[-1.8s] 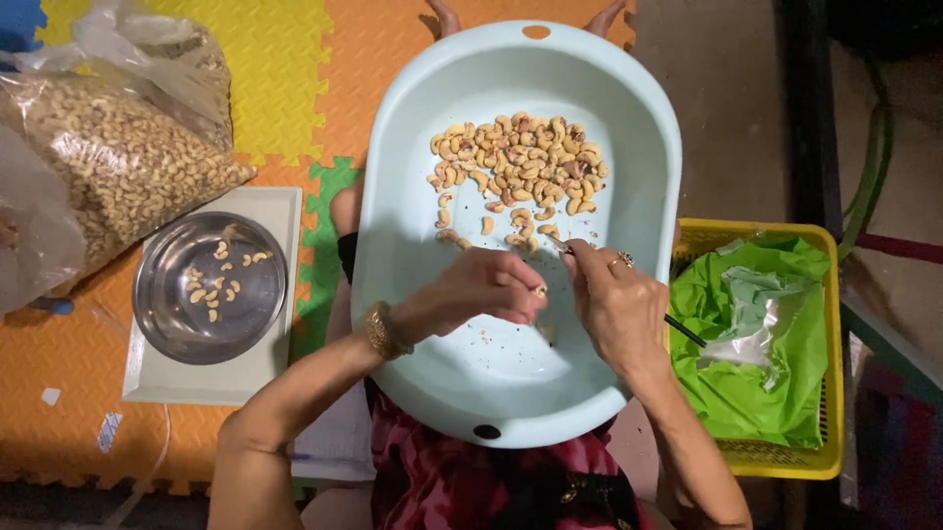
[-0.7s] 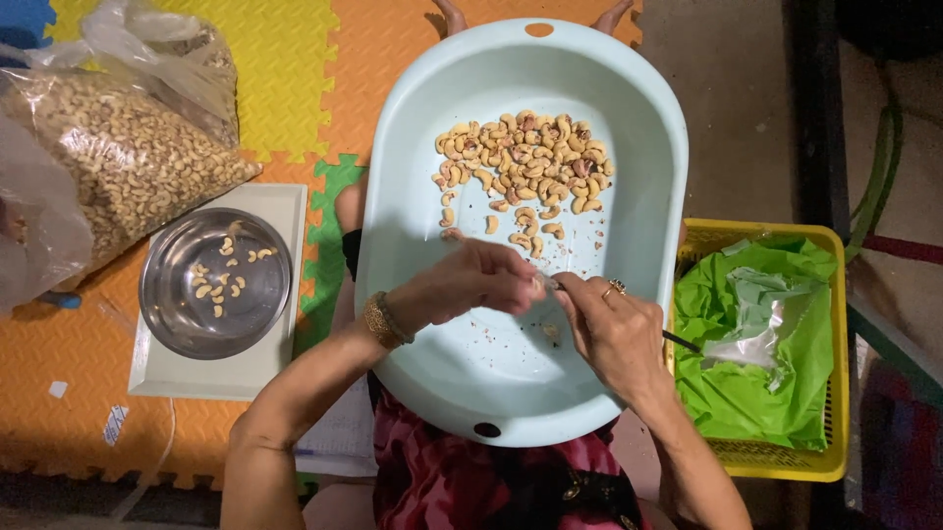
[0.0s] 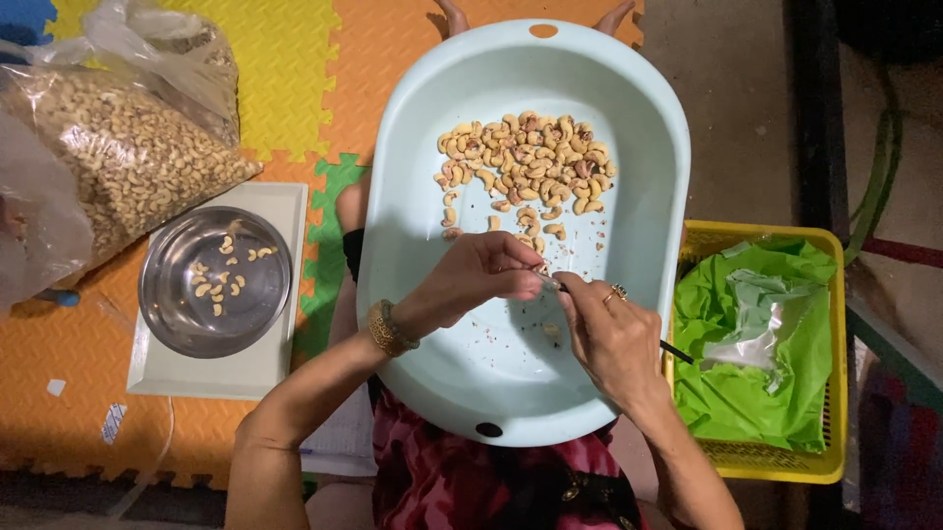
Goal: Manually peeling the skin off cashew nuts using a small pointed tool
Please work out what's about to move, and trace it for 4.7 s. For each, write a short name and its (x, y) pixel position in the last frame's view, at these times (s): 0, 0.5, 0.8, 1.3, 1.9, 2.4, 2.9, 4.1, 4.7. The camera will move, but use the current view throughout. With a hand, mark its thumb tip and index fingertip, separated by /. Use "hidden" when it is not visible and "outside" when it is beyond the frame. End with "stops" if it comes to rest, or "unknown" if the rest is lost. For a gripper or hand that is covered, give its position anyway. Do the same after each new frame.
small black-handled peeling knife: (613, 315) (611, 312) (619, 298) (625, 298) (624, 312) (625, 311) (631, 310) (614, 306) (609, 308)
cashew nut: (494, 222) (494, 222) (494, 222) (494, 222) (494, 222) (494, 222) hidden (537, 259) (540, 257)
left hand: (536, 284)/(540, 264) (535, 283)/(535, 265) (546, 302)/(547, 282) (535, 283)/(545, 265) (224, 238)/(211, 240) (405, 206)/(426, 189) (506, 229)/(511, 227) (534, 277)/(548, 247) (532, 275)/(545, 252)
right hand: (568, 291)/(559, 280) (560, 286)/(556, 278) (565, 262)/(566, 255) (580, 268)/(574, 257) (579, 281)/(575, 270) (582, 280)/(581, 271) (584, 280)/(583, 267) (571, 281)/(561, 268) (562, 285)/(553, 272)

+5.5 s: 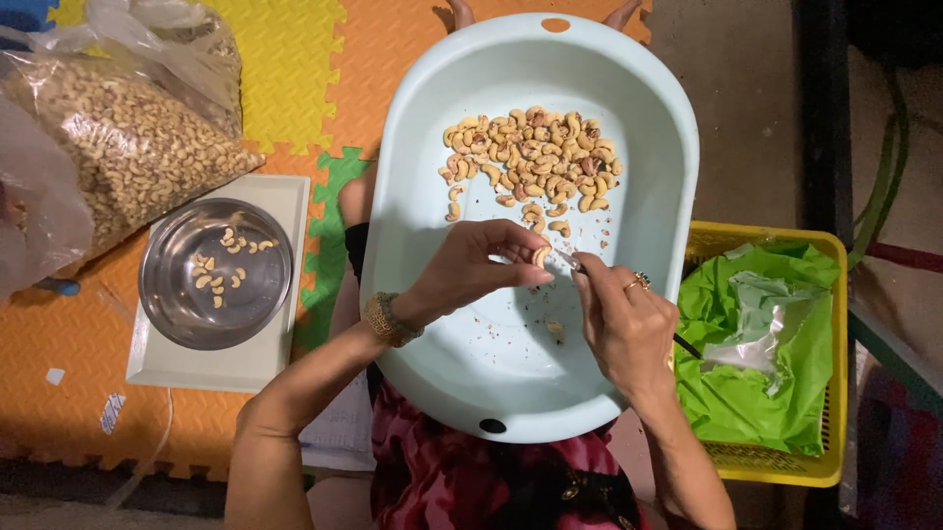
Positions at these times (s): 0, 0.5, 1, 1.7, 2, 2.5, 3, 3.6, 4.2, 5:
left hand: (540, 280)/(541, 248) (541, 282)/(543, 250) (538, 278)/(535, 252) (543, 283)/(540, 265) (537, 270)/(544, 250) (531, 263)/(550, 250) (530, 265)/(549, 251) (529, 258)/(543, 254) (529, 269)/(547, 244) (530, 274)/(545, 243)
right hand: (588, 272)/(579, 260) (568, 285)/(560, 273) (570, 280)/(562, 266) (572, 274)/(569, 265) (591, 261)/(583, 251) (573, 276)/(564, 260) (567, 279)/(560, 264) (575, 268)/(568, 254) (571, 282)/(566, 267) (564, 285)/(558, 273)

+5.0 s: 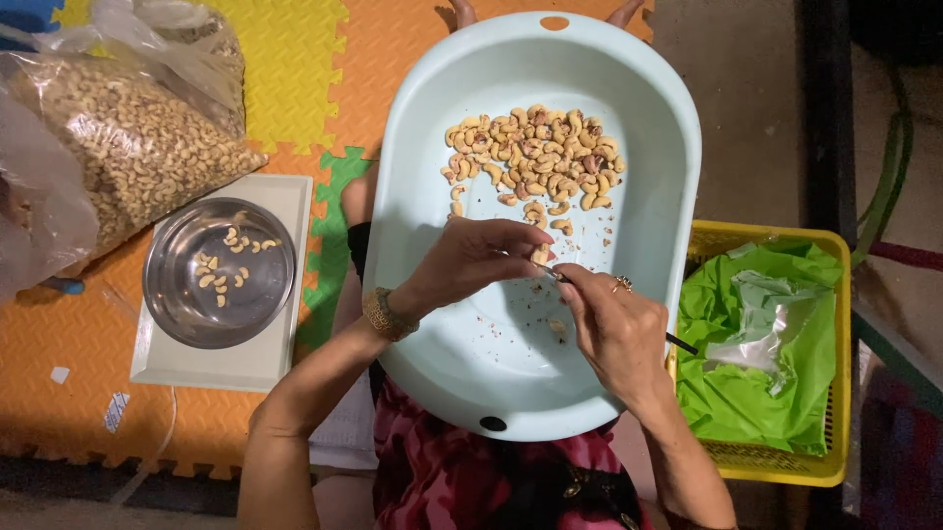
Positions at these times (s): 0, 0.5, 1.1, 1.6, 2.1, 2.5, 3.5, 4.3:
small black-handled peeling knife: (617, 308) (621, 304) (639, 307) (635, 305) (638, 307) (631, 304) (627, 308) (625, 312)
cashew nut: (541, 255) (542, 265) (333, 178) (295, 217) (254, 259) stops
left hand: (531, 273)/(546, 242) (533, 278)/(545, 252) (344, 194)/(322, 156) (242, 207)/(237, 197) (538, 250)/(550, 232) (547, 259)/(544, 239) (547, 278)/(559, 254) (542, 270)/(553, 245)
right hand: (565, 284)/(559, 271) (569, 278)/(564, 270) (595, 274)/(591, 264) (594, 272)/(589, 260) (593, 274)/(590, 261) (585, 277)/(583, 264) (579, 282)/(578, 264) (578, 283)/(572, 268)

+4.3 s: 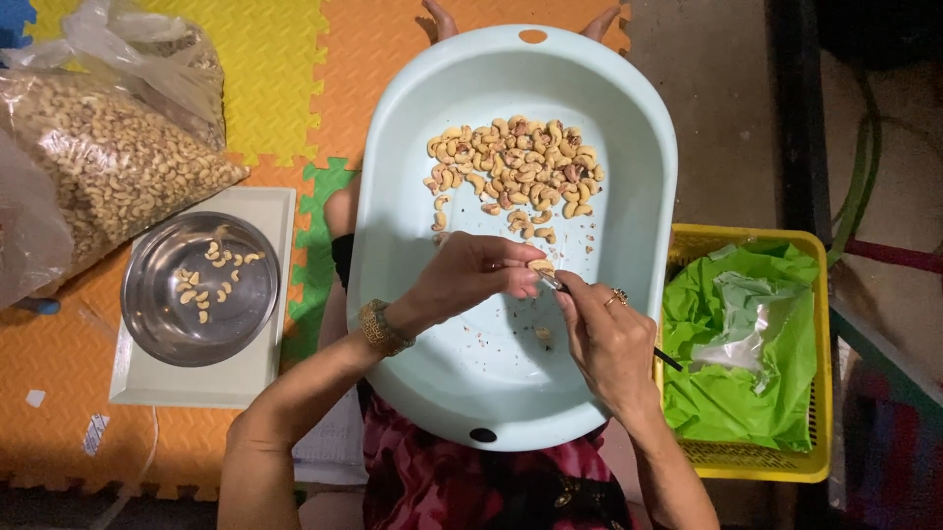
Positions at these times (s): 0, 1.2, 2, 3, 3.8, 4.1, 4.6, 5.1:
cashew nut: (539, 265) (541, 263) (544, 277) (550, 288) (544, 262) (544, 260) (550, 280) (541, 263)
left hand: (528, 281)/(539, 256) (532, 281)/(540, 261) (531, 287)/(543, 269) (538, 300)/(552, 281) (530, 274)/(540, 258) (531, 276)/(541, 258) (537, 293)/(549, 275) (528, 276)/(538, 258)
right hand: (564, 294)/(558, 278) (566, 287)/(561, 274) (563, 283)/(559, 267) (576, 271)/(572, 263) (570, 290)/(564, 276) (568, 289)/(563, 276) (578, 275)/(575, 266) (569, 289)/(563, 282)

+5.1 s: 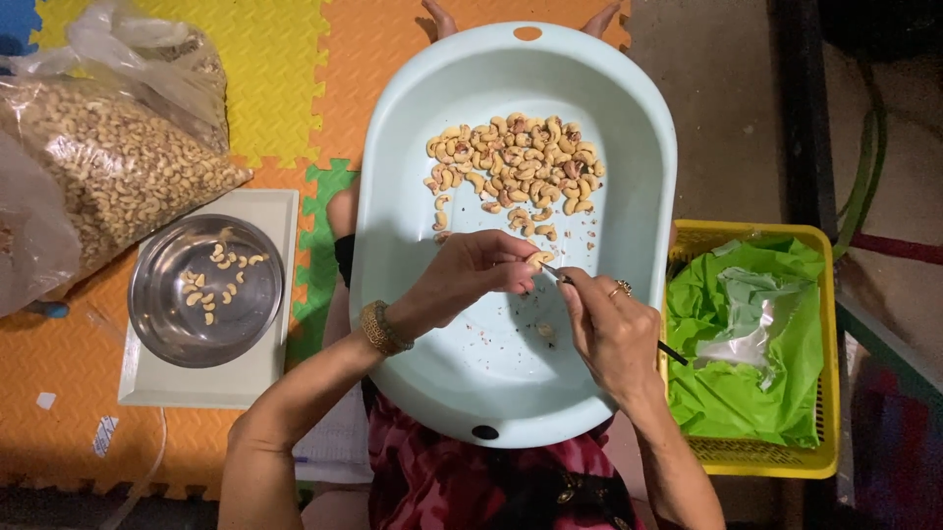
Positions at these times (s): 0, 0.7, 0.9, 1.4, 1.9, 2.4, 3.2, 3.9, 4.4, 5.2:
left hand: (526, 272)/(537, 254) (526, 279)/(540, 263) (529, 276)/(546, 265) (528, 289)/(545, 258) (535, 293)/(548, 258) (527, 283)/(544, 248) (526, 282)/(543, 251) (522, 283)/(539, 247) (524, 286)/(541, 253) (525, 274)/(537, 240)

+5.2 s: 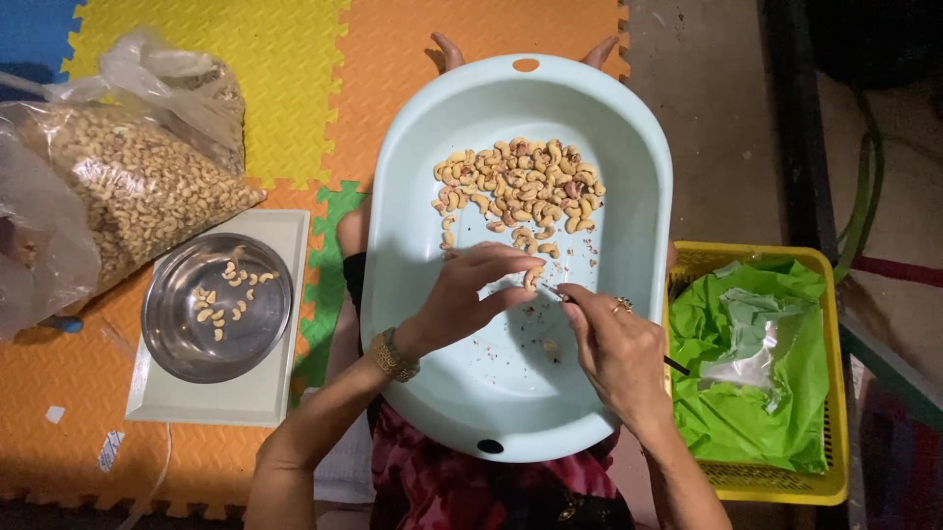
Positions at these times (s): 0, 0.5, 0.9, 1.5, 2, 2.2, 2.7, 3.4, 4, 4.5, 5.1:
left hand: (527, 293)/(538, 260) (528, 303)/(541, 267) (528, 301)/(542, 267) (529, 303)/(545, 273) (527, 303)/(542, 271) (526, 306)/(541, 273) (528, 304)/(543, 277) (524, 303)/(541, 280) (530, 304)/(537, 272) (528, 307)/(538, 273) (525, 298)/(541, 279)
right hand: (569, 304)/(560, 291) (563, 311)/(553, 300) (560, 310)/(551, 305) (558, 312)/(547, 307) (554, 304)/(550, 299) (556, 304)/(552, 299) (574, 294)/(568, 280) (559, 299)/(556, 292) (563, 299)/(558, 289) (563, 292)/(558, 282) (574, 285)/(570, 274)

